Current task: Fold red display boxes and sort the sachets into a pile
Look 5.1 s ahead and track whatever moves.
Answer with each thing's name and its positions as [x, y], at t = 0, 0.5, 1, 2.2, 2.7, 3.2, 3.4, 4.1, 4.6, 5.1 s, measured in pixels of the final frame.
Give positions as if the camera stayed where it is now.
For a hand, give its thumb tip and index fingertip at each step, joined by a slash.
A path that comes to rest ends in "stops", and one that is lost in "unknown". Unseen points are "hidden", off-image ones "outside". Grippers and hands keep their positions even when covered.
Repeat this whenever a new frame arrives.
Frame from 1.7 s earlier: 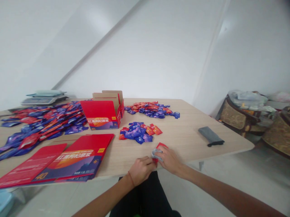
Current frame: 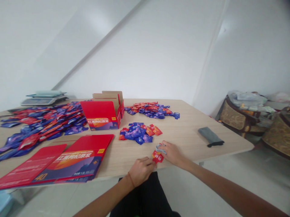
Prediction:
red sachet: [158, 156] [160, 153] [160, 153] [158, 149] [159, 153] [156, 155] [159, 150] [156, 155] [158, 153] [160, 153]
small gray wiping cloth: [160, 149] [167, 138] [173, 140] [174, 139] [174, 139] [160, 147] [154, 156] [160, 146] [170, 135] [186, 139]
left hand: [155, 168]/[155, 169] [155, 168]/[155, 169] [157, 171]/[156, 168] [152, 158]/[150, 154] [154, 166]/[154, 165] [153, 169]/[154, 168] [152, 169]/[153, 168] [153, 169]/[154, 168] [153, 169]/[154, 169] [159, 149]/[160, 149]
right hand: [161, 151]/[158, 150] [168, 139]/[165, 137] [175, 141]/[172, 138] [175, 141]/[172, 138] [175, 141]/[172, 138] [163, 150]/[158, 146] [156, 162]/[152, 159] [161, 147]/[159, 147] [170, 136]/[168, 135] [188, 141]/[185, 139]

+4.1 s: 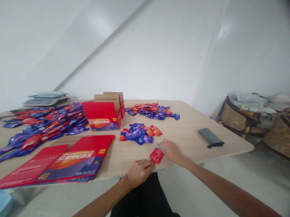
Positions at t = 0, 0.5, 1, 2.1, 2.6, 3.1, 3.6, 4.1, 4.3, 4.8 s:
red sachet: [157, 156] [158, 154] [160, 154] [169, 124] [173, 129] [171, 126] [167, 124] [183, 120] [167, 124] [158, 128]
small gray wiping cloth: [160, 146] [170, 136] [186, 140] stops
left hand: [153, 170]/[154, 169] [154, 169]/[155, 169] [159, 150]/[160, 149] [168, 124]/[168, 126] [174, 137]/[172, 139] [172, 133]/[170, 134] [168, 128]/[167, 130] [183, 126]/[183, 128] [168, 127]/[169, 128] [161, 133]/[161, 135]
right hand: [161, 148]/[159, 148] [170, 137]/[168, 136] [188, 142]/[185, 140] stops

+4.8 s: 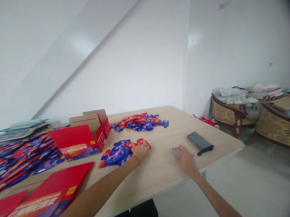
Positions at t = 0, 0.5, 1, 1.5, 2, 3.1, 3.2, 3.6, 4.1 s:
left hand: [148, 149]/[148, 150] [162, 182]/[166, 169] [161, 182]/[166, 169] [161, 182]/[166, 169] [161, 182]/[166, 168] [161, 182]/[166, 169] [161, 181]/[166, 168] [160, 163]/[163, 160] [160, 124]/[162, 122]

